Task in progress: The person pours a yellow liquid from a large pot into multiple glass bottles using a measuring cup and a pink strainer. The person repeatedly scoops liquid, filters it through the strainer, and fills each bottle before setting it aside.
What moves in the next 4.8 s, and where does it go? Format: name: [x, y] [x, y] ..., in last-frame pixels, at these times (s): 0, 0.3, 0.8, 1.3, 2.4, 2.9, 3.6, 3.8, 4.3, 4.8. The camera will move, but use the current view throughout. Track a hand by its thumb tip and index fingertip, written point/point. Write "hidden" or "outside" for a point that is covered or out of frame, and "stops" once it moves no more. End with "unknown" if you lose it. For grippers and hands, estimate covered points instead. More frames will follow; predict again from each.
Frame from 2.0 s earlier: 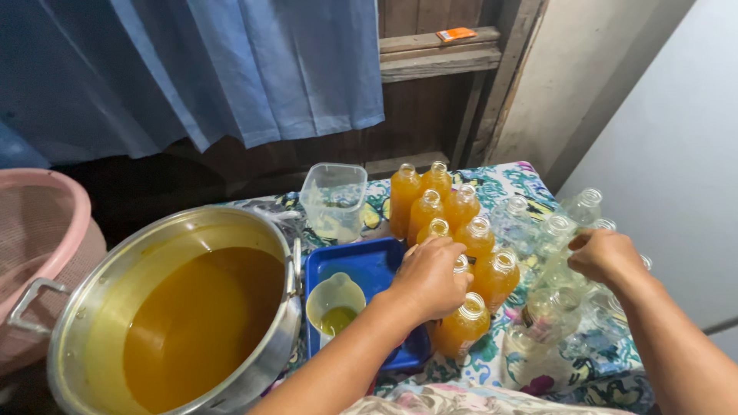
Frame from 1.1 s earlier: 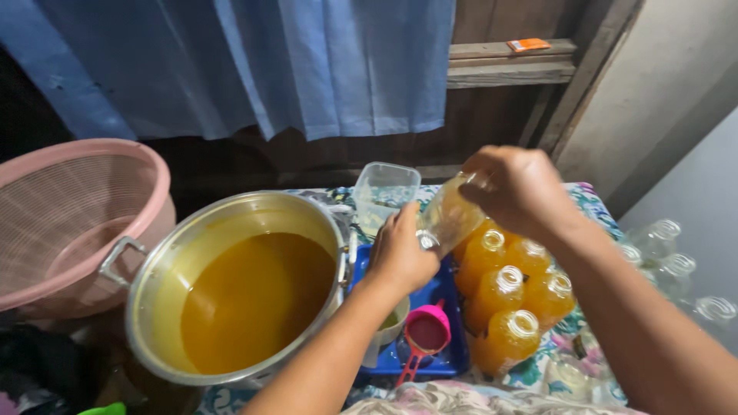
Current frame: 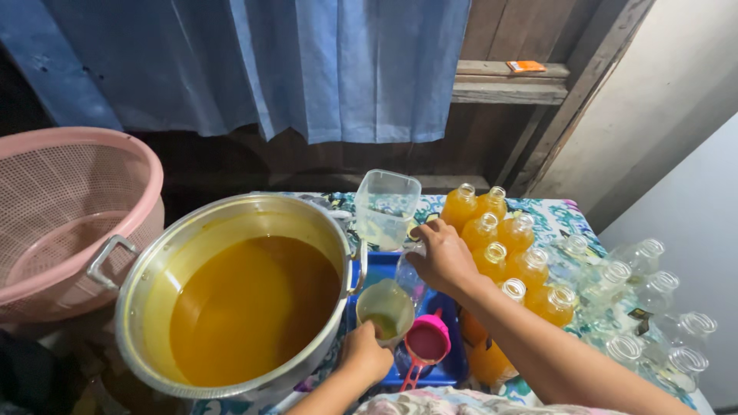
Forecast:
clear glass bottle: [412, 274] [409, 270] [402, 292] stops
translucent measuring cup: [385, 312] [382, 312] [384, 323] [393, 328] [400, 296] [347, 209] [347, 221] [348, 216] [369, 202] [387, 220]
pink strainer: [427, 341] [427, 341] [427, 341] [427, 341] [450, 315] [439, 212] [424, 240] stops
left hand: [387, 348]/[379, 332] [382, 342]/[377, 338] [375, 328]/[377, 319] [377, 312]/[378, 304] [372, 267]/[378, 268] [307, 183]/[315, 179] [313, 202]/[311, 193] [317, 194]/[315, 185] [356, 175]/[360, 162] [383, 183]/[398, 172]
right hand: [410, 258]/[413, 234] [413, 255]/[415, 235] [434, 242]/[437, 227] [442, 298]/[444, 277] [455, 300]/[460, 300] [459, 219]/[456, 223] [440, 240]/[444, 236] [442, 227]/[442, 224] [447, 227]/[443, 223] [448, 232]/[443, 229]

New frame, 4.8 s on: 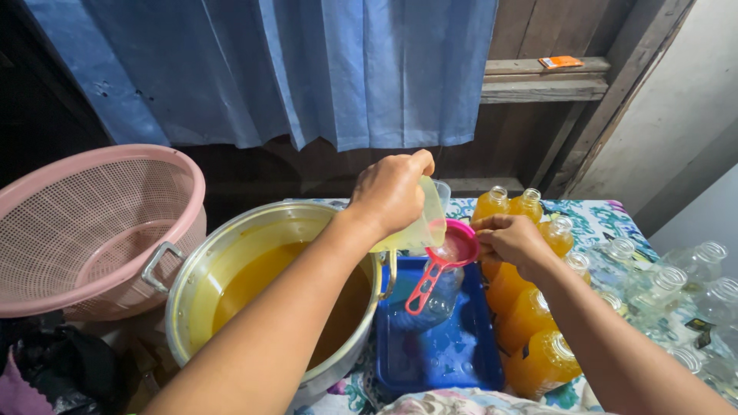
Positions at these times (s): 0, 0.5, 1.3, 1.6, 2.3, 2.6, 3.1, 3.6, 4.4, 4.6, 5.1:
clear glass bottle: [441, 293] [441, 293] [441, 293] [441, 293] [438, 290] [429, 292] [427, 291] [425, 298] stops
translucent measuring cup: [416, 218] [412, 226] [403, 200] [423, 205] [329, 201] [313, 201] [317, 208] [286, 272] [269, 280] [270, 283] [251, 281]
left hand: [412, 182]/[427, 171] [435, 201]/[451, 183] [453, 212]/[474, 201] [409, 174]/[421, 165] [296, 175]/[295, 171] [279, 178]/[277, 173] [283, 186]/[281, 180] [271, 236]/[263, 231] [268, 264]/[266, 256] [272, 284]/[268, 261] [274, 293]/[276, 273]
right hand: [479, 231]/[473, 228] [479, 237]/[474, 236] [478, 238]/[474, 237] [488, 233]/[479, 239] [437, 292]/[446, 261] [427, 294]/[439, 262] [442, 293]/[450, 257] [480, 201]/[484, 191] [366, 276]/[374, 266] [360, 281]/[374, 273] [358, 286]/[371, 280]

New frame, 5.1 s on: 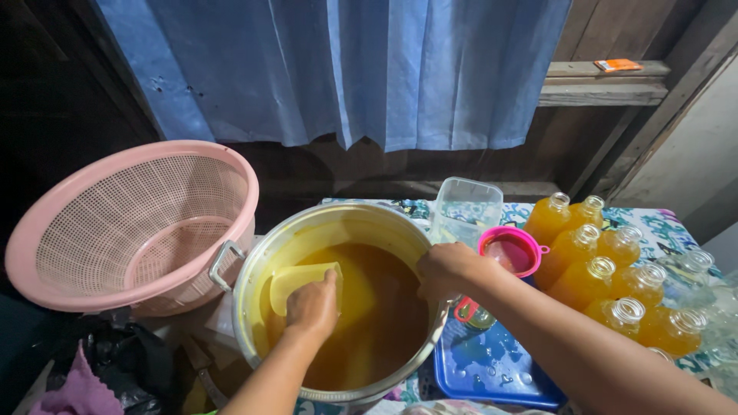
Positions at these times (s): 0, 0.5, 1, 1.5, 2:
translucent measuring cup: [303, 286] [303, 288] [327, 296] [353, 277] [395, 224]
left hand: [327, 299]/[327, 278] [327, 292]/[331, 278] [341, 306]/[338, 284] [339, 258]/[334, 261] [366, 202]/[361, 205]
right hand: [423, 296]/[434, 289] [421, 297]/[430, 288] [423, 296]/[430, 287] [442, 253]/[438, 243] [544, 241]/[539, 236]

